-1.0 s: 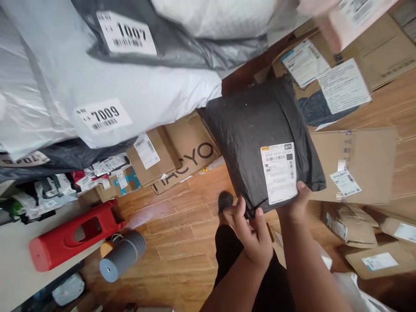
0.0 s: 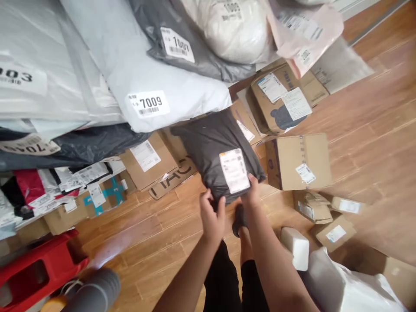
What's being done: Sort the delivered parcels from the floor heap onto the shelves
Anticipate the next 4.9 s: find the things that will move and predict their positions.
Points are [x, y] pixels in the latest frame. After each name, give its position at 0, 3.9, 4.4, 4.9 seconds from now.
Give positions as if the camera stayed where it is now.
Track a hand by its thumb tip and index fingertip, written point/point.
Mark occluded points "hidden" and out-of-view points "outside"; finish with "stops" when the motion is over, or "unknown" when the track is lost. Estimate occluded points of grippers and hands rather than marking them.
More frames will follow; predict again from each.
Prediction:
black plastic mailer bag: [220, 154] [322, 84] stops
cardboard box with dark blue bear print: [280, 98] [279, 113] [269, 117] [259, 121]
right hand: [258, 175]/[245, 170] [295, 129]/[275, 126] unknown

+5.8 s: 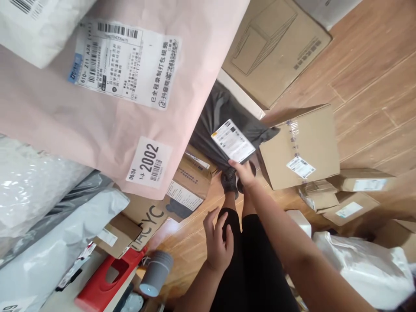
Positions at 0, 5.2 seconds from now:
black plastic mailer bag: [228, 130] [211, 130]

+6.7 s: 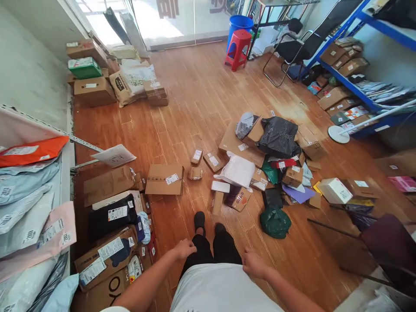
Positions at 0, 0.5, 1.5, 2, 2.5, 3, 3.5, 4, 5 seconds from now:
crumpled brown taped parcel: [195, 173] [195, 173] [198, 176] [201, 197] [205, 200] [205, 200] [205, 200] [205, 200] [220, 198]
small cardboard box with white label: [197, 157] [197, 157] [197, 157] [197, 157] [197, 157] [199, 157] [202, 175] stops
flat rectangular cardboard box: [213, 161] [213, 161] [213, 161] [213, 161] [213, 161] [213, 161] [214, 161] [211, 161] [225, 185]
flat square cardboard box: [218, 203] [218, 203] [206, 201] [204, 192] stops
left hand: [194, 251]/[193, 251] [199, 203]/[196, 196] [201, 180]/[201, 168] [202, 190]/[203, 190] [204, 175]/[203, 174] [201, 163]/[197, 157] [199, 182]/[198, 174] [201, 182]/[199, 176] [215, 190]/[214, 190]
right hand: [248, 268]/[246, 268] [234, 218]/[234, 214] [210, 201]/[211, 197] [214, 195]/[215, 194] [217, 190]/[220, 181] [213, 189]/[220, 186] [212, 166]/[214, 167] [212, 166]/[211, 167] [230, 189]/[232, 188]

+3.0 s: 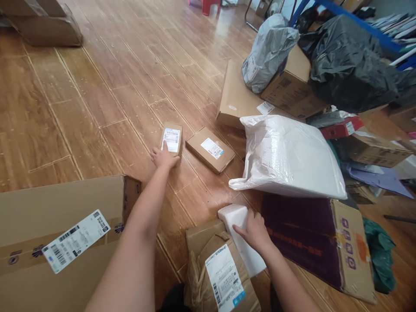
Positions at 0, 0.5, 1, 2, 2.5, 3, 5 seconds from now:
crumpled brown taped parcel: [220, 277] [220, 277] [220, 277] [270, 258] [228, 198] [224, 191] [224, 191]
small white wrapped box: [246, 238] [256, 242] stops
small cardboard box with white label: [171, 141] [187, 189] [187, 190] [188, 199] [188, 199] [195, 188] [216, 277]
flat rectangular cardboard box: [210, 150] [210, 148] [206, 146] [305, 218] [347, 223] hidden [192, 295]
left hand: [180, 156]/[164, 142] [185, 213]/[177, 188] [190, 214]/[180, 194] [253, 242]/[239, 231] [223, 198]/[215, 192] [205, 202]/[195, 185] [188, 271]/[184, 261]
right hand: [233, 224]/[245, 207] [212, 159]/[215, 161] [210, 157]/[210, 162] [369, 248]/[340, 226] outside/[371, 228] unknown

